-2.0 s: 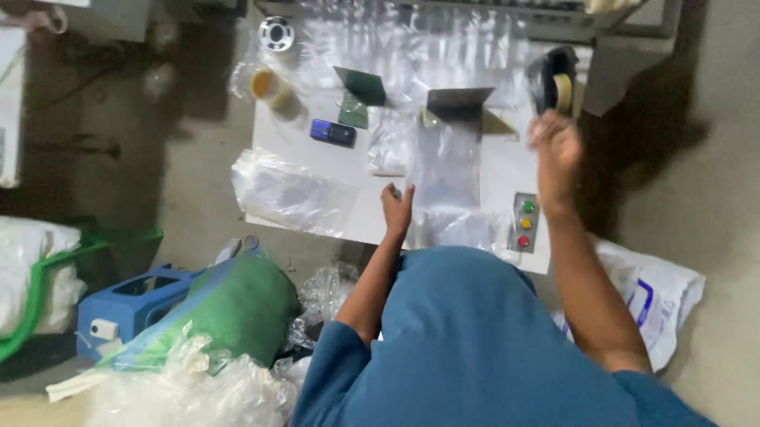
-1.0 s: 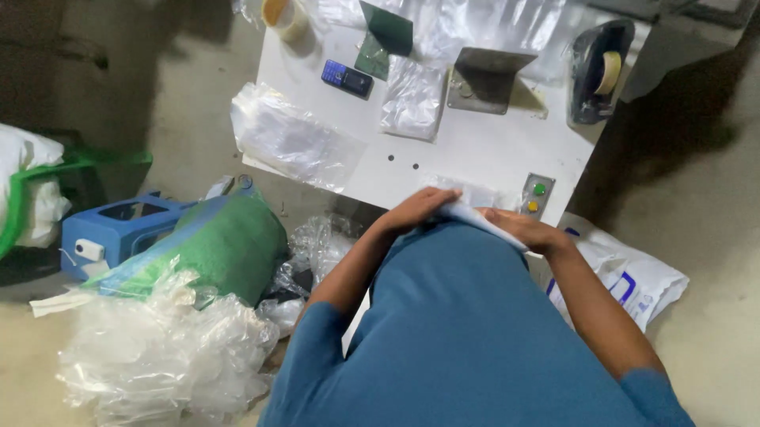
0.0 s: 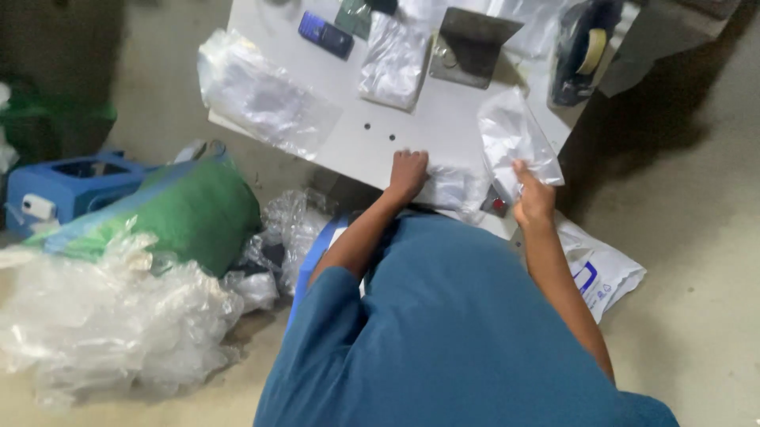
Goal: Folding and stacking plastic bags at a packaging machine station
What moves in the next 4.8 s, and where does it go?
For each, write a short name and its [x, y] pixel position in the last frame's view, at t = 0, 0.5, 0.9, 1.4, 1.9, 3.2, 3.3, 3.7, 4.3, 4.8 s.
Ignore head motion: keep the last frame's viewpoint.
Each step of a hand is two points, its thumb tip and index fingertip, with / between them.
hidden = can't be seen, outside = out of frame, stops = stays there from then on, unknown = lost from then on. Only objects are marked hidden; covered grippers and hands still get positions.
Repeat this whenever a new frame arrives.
bundle of clear plastic bags: [517, 142] [448, 137] [440, 137] [439, 154] [474, 148] [471, 147] [499, 142] [491, 128] [469, 143] [461, 140]
folded packet of plastic bags: [454, 190] [454, 190] [431, 152] [429, 168] [457, 163] [466, 159] [488, 150] hidden hidden hidden
clear plastic wrapper bag: hidden hidden hidden hidden [270, 81] [426, 157] [440, 160] [487, 115] [466, 141] [467, 129]
left hand: [426, 180]/[426, 149] [418, 146]/[417, 120] [417, 150]/[416, 116] [392, 145]/[389, 144] [313, 111]/[309, 115] [422, 147]/[428, 134] [437, 159]/[443, 134] [503, 148]/[504, 143] [462, 150]/[477, 128] [442, 136]/[455, 117]
right hand: [514, 160]/[526, 157] [446, 155]/[462, 137] [434, 134]/[475, 127] [449, 168]/[459, 162] [480, 162]/[501, 152] [478, 160]/[486, 156] [496, 157]/[508, 157] [491, 151]/[496, 149] [484, 139]/[497, 138] [434, 164]/[453, 141]

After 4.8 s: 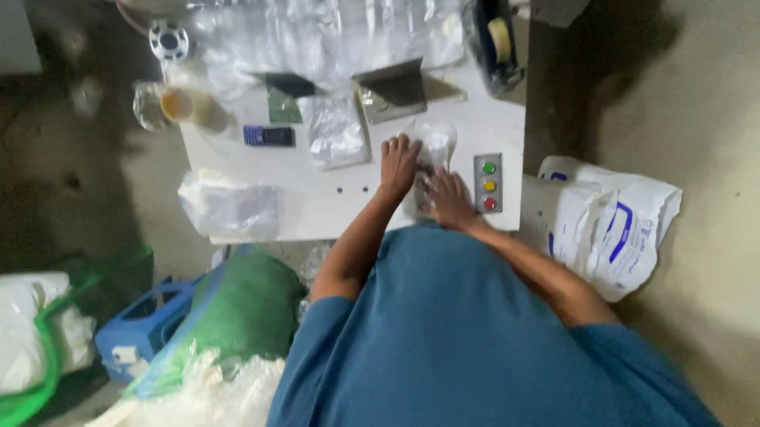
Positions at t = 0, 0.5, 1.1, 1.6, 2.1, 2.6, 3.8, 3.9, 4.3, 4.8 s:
bundle of clear plastic bags: [433, 166] [426, 189] [434, 190] [415, 143] [433, 156] [439, 170] [339, 125] [340, 133] stops
clear plastic wrapper bag: [433, 154] [427, 177] [434, 187] [415, 143] [433, 156] [439, 170] [340, 126] stops
left hand: [416, 166]/[419, 146] [416, 174]/[413, 168] [427, 179]/[417, 163] [413, 155]/[407, 154] [432, 168]/[430, 155] [431, 146]/[422, 137] [335, 137]/[313, 129] [335, 149]/[313, 146] [340, 173]/[334, 179] [327, 173]/[333, 181]
right hand: [418, 201]/[424, 175] [418, 208]/[412, 187] [435, 180]/[436, 167] [519, 48]/[525, 56] [530, 89]/[527, 107] [431, 155]/[449, 151] [374, 151]/[391, 156] [404, 170]/[414, 189] [428, 195]/[437, 214] [429, 195]/[437, 213]

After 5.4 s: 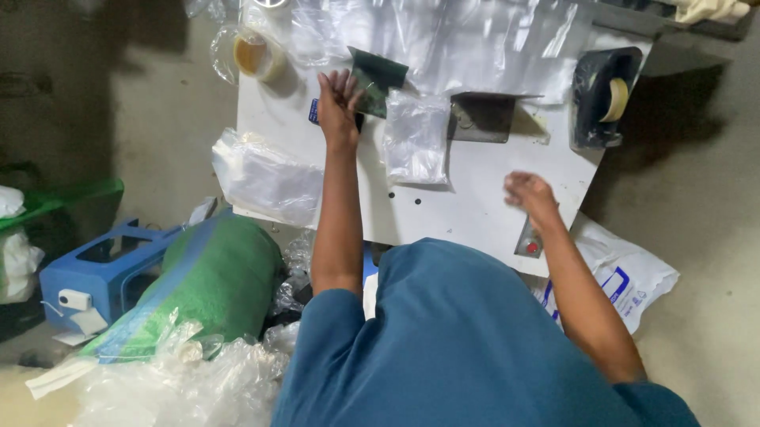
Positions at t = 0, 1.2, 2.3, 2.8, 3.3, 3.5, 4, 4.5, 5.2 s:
bundle of clear plastic bags: hidden [634, 158] [522, 212] [526, 207] [530, 184] [532, 191] [523, 192] [491, 204] [492, 209]
bundle of clear plastic bags: hidden [495, 185] [485, 171] stops
clear plastic wrapper bag: hidden hidden hidden hidden [277, 188] [278, 176] [307, 181] [444, 213] [491, 208]
left hand: [321, 77]/[335, 75] [488, 166]/[475, 147] [516, 243]/[479, 224] [529, 259]/[521, 234] [340, 195]/[326, 199] [333, 198]/[326, 205] [348, 191]/[348, 196] [418, 190]/[431, 201] [549, 250]/[547, 244]
right hand: [508, 180]/[514, 178] [666, 173]/[704, 130] [541, 236]/[540, 218] [517, 246]/[514, 218] [506, 216]/[523, 194] [507, 214]/[530, 196] [504, 214]/[526, 199] [490, 221]/[505, 202] [517, 227]/[507, 228]

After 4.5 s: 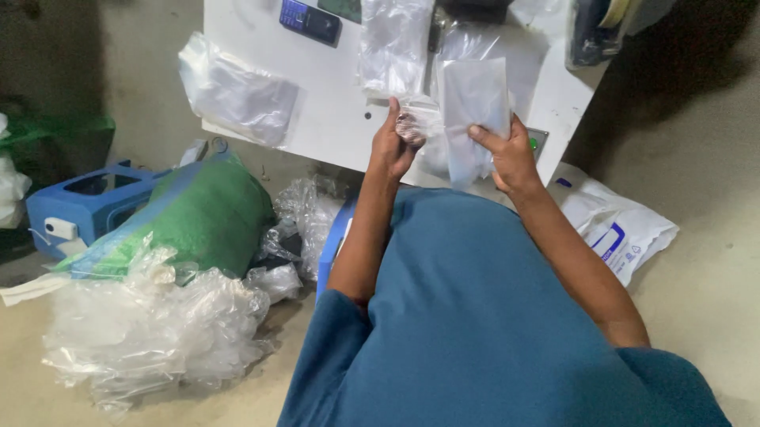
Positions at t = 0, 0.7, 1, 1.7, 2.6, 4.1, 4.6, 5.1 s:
bundle of clear plastic bags: [475, 119] [476, 125] [487, 154] [487, 154] [487, 154] [447, 150] [456, 148] [459, 141]
bundle of clear plastic bags: [481, 47] [481, 47] [481, 47] [520, 156] [498, 94] [446, 123] [453, 126] [458, 120]
clear plastic wrapper bag: [425, 128] [474, 122] [487, 154] hidden hidden hidden hidden hidden
left hand: [397, 97]/[411, 113] [528, 158]/[527, 154] [464, 101]/[435, 95] [482, 169]/[477, 176] [492, 108]/[469, 101] [436, 144]/[432, 112] [314, 100]/[314, 104] [302, 106]/[303, 103]
right hand: [469, 129]/[488, 110] [501, 144]/[489, 144] [537, 136]/[536, 127] [547, 194]/[544, 188] [507, 119]/[514, 104] [436, 131]/[449, 124] [475, 145]/[482, 127] [488, 144]/[496, 133]

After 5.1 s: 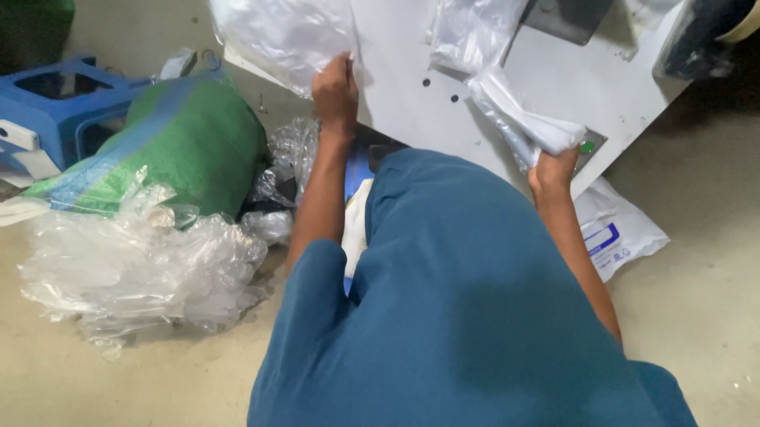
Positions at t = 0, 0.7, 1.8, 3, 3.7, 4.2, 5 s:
bundle of clear plastic bags: [525, 115] [500, 113] [560, 134] [516, 132] [514, 146] [514, 149] [562, 103]
clear plastic wrapper bag: [297, 36] [361, 16] [557, 128] [531, 116] [521, 149] [522, 151] [575, 108]
left hand: [349, 62]/[351, 59] [417, 45]/[415, 46] [621, 138]/[613, 133] [518, 124]/[527, 108] [521, 122]/[524, 113] [523, 128]/[518, 116] [557, 117]/[570, 108]
right hand: [541, 142]/[554, 133] [546, 114]/[551, 106] [570, 143]/[577, 134] [519, 140]/[558, 102] [522, 138]/[534, 115] [541, 127]/[548, 116] [679, 88]/[660, 107]

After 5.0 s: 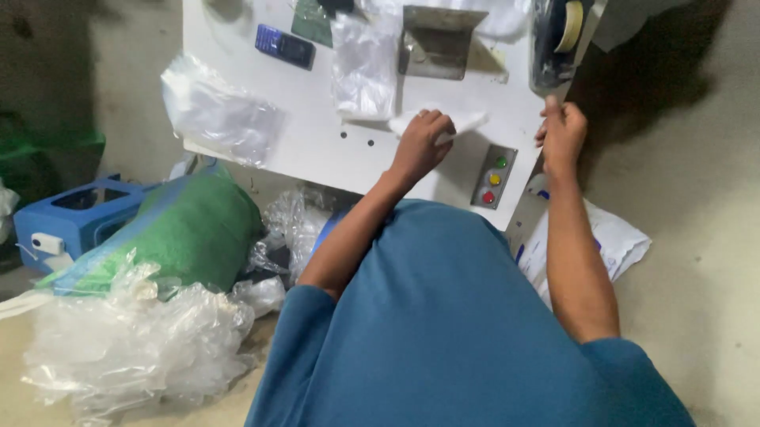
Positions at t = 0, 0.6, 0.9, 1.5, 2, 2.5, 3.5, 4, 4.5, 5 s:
bundle of clear plastic bags: [445, 125] [450, 149] [411, 92] [395, 113] [429, 141] [588, 266] [535, 258] hidden hidden hidden
clear plastic wrapper bag: [445, 125] [450, 149] [411, 92] hidden hidden hidden hidden hidden hidden hidden
stack of wrapped bag packets: [365, 69] [365, 69] [365, 69] [395, 115] [428, 141] [587, 266] [534, 258] hidden hidden hidden
white sack with blue print: [600, 243] [600, 243] [600, 243] [600, 243] [600, 243] [600, 243] [598, 253] [616, 247] [583, 258] [583, 258]
left hand: [449, 138]/[451, 127] [437, 115]/[430, 106] [340, 67]/[339, 67] [387, 103]/[370, 124] [433, 151]/[411, 151] [545, 242]/[533, 233] [520, 225]/[512, 225] [530, 249]/[522, 243] [446, 217]/[441, 214] [390, 151]/[374, 138]
right hand: [550, 93]/[545, 111] [451, 134]/[461, 135] [417, 87]/[426, 79] [401, 106]/[418, 136] [432, 152]/[449, 155] [592, 272]/[602, 272] [534, 268]/[545, 263] [526, 233]/[532, 232] [469, 205]/[466, 199] [426, 164]/[431, 181]

